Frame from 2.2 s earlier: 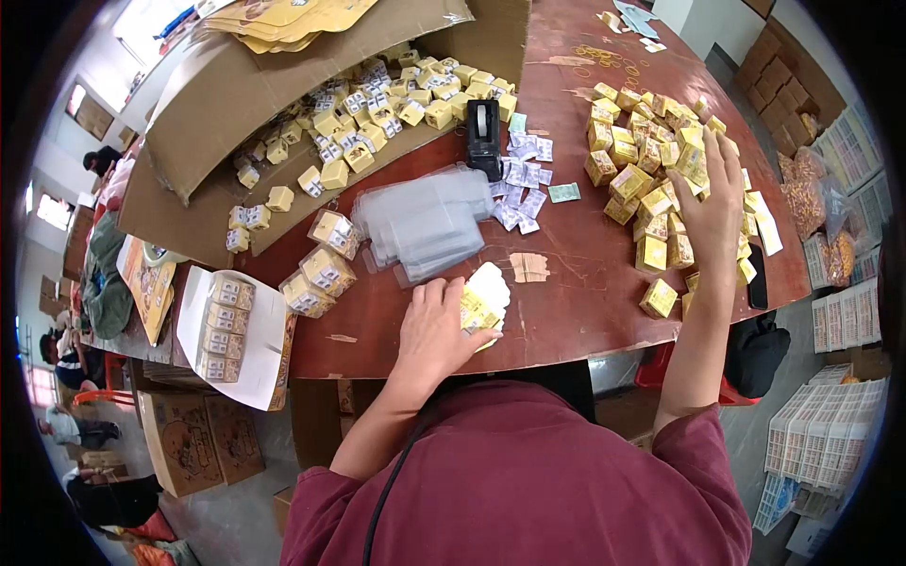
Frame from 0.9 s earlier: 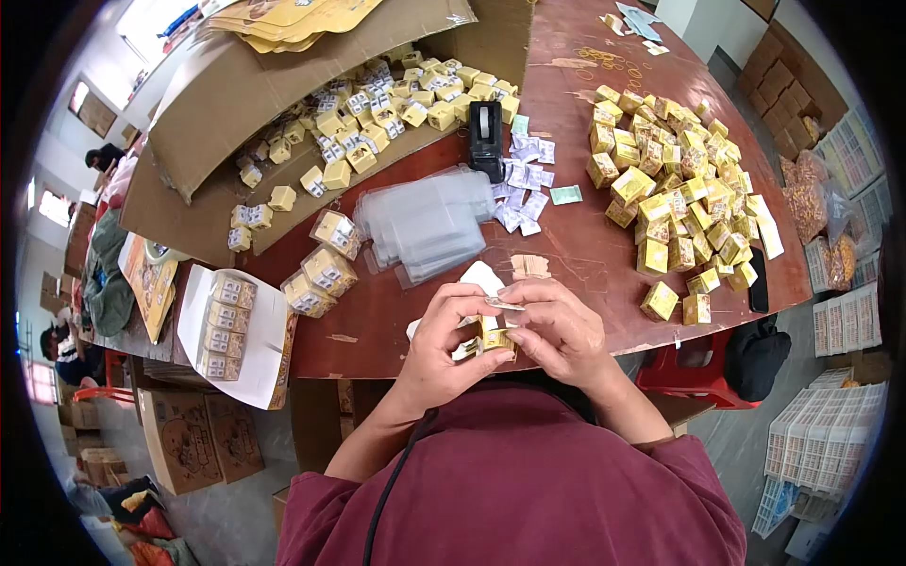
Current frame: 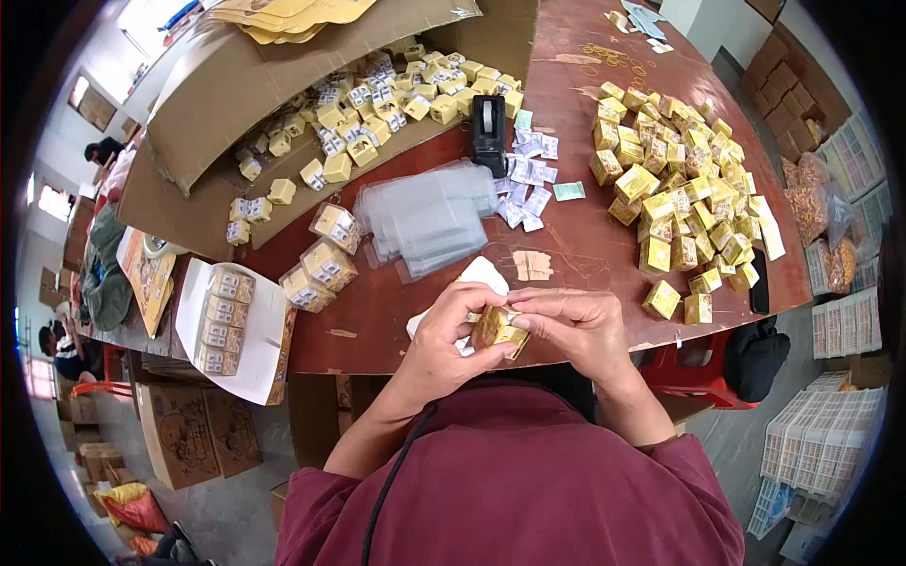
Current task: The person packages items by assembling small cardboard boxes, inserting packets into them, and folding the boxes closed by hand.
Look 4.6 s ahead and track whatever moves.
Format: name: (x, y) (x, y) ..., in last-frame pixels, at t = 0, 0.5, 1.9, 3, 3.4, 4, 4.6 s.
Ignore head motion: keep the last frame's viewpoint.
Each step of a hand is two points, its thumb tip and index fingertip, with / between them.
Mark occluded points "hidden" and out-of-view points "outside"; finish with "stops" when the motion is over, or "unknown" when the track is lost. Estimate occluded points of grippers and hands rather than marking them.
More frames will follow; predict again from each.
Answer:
small yellow cardboard box: (498, 331) (501, 331) (493, 296) (508, 310) (510, 315) (507, 323) (508, 329)
left hand: (508, 349)/(504, 301) (508, 341)/(500, 305) (498, 316)/(485, 273) (512, 350)/(509, 298) stops
right hand: (519, 324)/(513, 308) (519, 331)/(512, 312) (505, 282)/(510, 273) (525, 339)/(517, 304) (523, 337)/(519, 305) (523, 336)/(520, 313) (526, 327)/(523, 311)

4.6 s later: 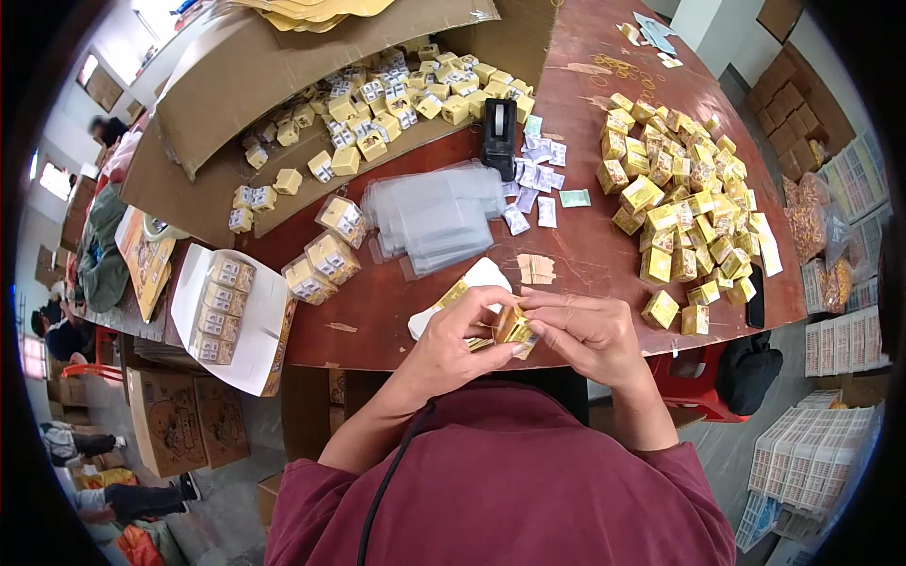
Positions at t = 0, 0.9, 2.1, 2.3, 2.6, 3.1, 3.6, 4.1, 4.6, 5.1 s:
small yellow cardboard box: hidden (482, 291) (505, 329) (504, 333) (504, 325) (505, 329) (497, 325) (472, 285) (491, 283) (495, 298)
small purple-white packet: (546, 211) (546, 211) (546, 211) (546, 211) (546, 211) (546, 211) (546, 211) (546, 205) (562, 253) (536, 273)
left hand: (515, 350)/(514, 306) (482, 319)/(459, 265) (509, 359)/(508, 316) (510, 355)/(506, 308) (510, 345)/(503, 305) (510, 346)/(512, 303) (507, 340)/(508, 304) (446, 291)/(441, 278) (496, 319)/(480, 273) (488, 318)/(486, 279)
right hand: (532, 328)/(530, 312) (599, 251)/(618, 207) (511, 348)/(519, 308) (513, 340)/(520, 307) (521, 338)/(517, 313) (522, 324)/(521, 306) (518, 329)/(515, 315) (544, 214)/(556, 202) (565, 259)/(565, 249) (523, 306)/(520, 289)

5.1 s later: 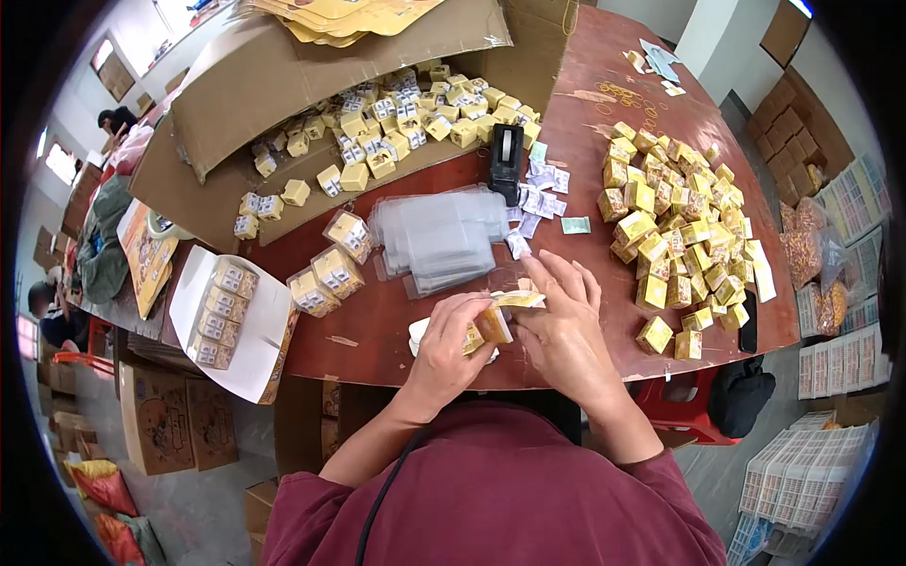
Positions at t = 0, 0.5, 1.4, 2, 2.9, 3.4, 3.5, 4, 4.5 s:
small yellow cardboard box: (497, 320) (512, 316) (514, 332) (517, 338) (520, 333) hidden hidden hidden hidden
small yellow cardboard box: hidden hidden hidden hidden hidden (482, 317) (479, 316) (499, 320) (505, 342)
small purple-white packet: (539, 298) (511, 318) hidden hidden hidden hidden hidden hidden hidden
left hand: (489, 339)/(490, 301) (509, 360)/(491, 298) (516, 365)/(510, 311) (520, 364)/(517, 306) (506, 341)/(503, 298) (483, 354)/(470, 300) (479, 347)/(466, 296) (512, 355)/(485, 304) (514, 367)/(503, 326)
right hand: (523, 329)/(522, 312) (521, 353)/(521, 327) (534, 361)/(529, 334) (538, 334)/(532, 317) (526, 354)/(524, 302) (605, 269)/(630, 223) (574, 295)/(589, 256) (506, 356)/(501, 339) (514, 349)/(522, 328)

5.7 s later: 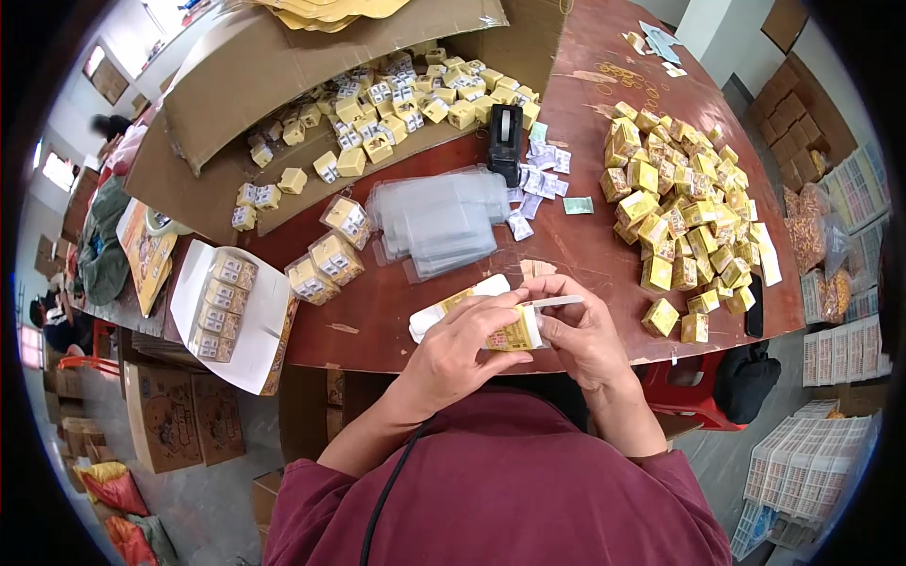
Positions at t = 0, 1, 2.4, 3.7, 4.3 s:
small yellow cardboard box: (512, 328) (518, 327) (509, 323) (495, 320) (517, 320)
left hand: (526, 358)/(517, 310) (520, 349)/(514, 317) (512, 352)/(490, 289) (494, 320)/(497, 298) (507, 347)/(492, 312)
right hand: (531, 318)/(526, 285) (536, 308)/(524, 315) (534, 334)/(524, 300) (556, 303)/(546, 266) (530, 347)/(511, 308)

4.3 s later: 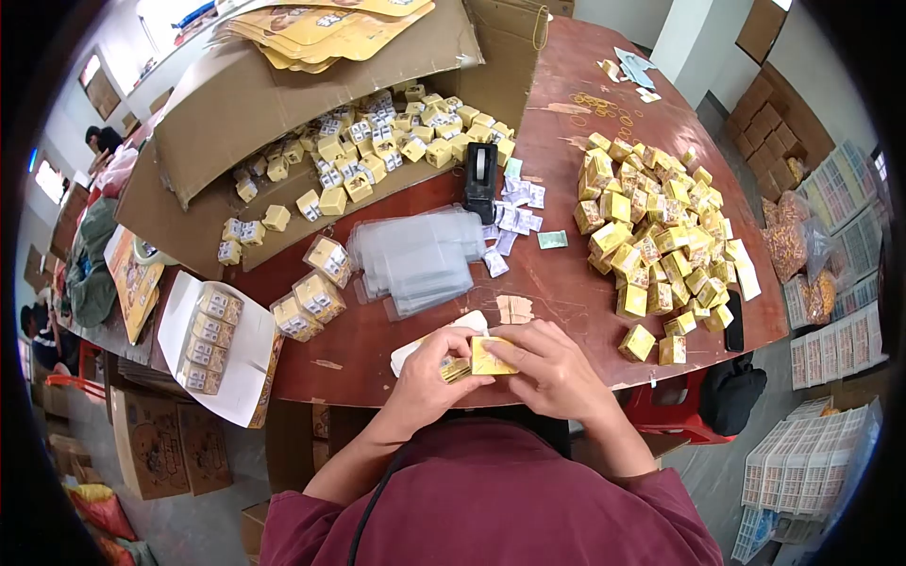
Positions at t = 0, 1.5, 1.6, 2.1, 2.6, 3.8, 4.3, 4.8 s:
small yellow cardboard box: (493, 355) (459, 342) (454, 342) (476, 353) (477, 355) (475, 363) hidden hidden
left hand: (485, 380)/(469, 348) (471, 363)/(457, 320) (469, 361)/(455, 322) (483, 387)/(473, 332) (486, 378)/(476, 322) (471, 368)/(464, 328) (462, 382)/(439, 331) (459, 368)/(438, 321)
right hand: (506, 380)/(486, 345) (480, 334)/(468, 329) (478, 338)/(463, 330) (499, 365)/(506, 340) (497, 378)/(493, 346) (486, 382)/(476, 343) (628, 267)/(657, 224) (499, 356)/(497, 336)

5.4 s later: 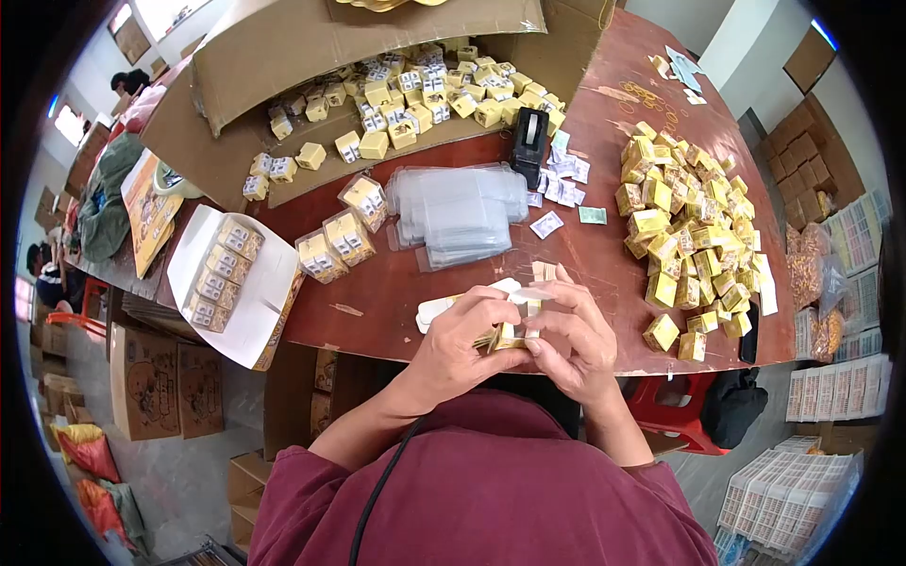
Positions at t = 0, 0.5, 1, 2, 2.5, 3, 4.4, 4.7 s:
small yellow cardboard box: (514, 328) (514, 320) (514, 327) (474, 270) (504, 299) (511, 304) (515, 327) (512, 329)
small purple-white packet: (546, 224) (546, 224) (546, 224) (556, 233) (511, 312) (510, 316) hidden hidden
left hand: (525, 358)/(519, 314) (518, 348)/(515, 302) (516, 348)/(508, 290) (477, 309)/(461, 261) (509, 334)/(504, 281) (509, 336)/(504, 282) (512, 351)/(522, 297) (511, 346)/(518, 299)
right hand: (526, 340)/(529, 323) (531, 345)/(532, 315) (533, 325)/(530, 307) (568, 241)/(568, 234) (541, 312)/(523, 295) (545, 313)/(551, 288) (533, 321)/(528, 303) (532, 319)/(527, 304)

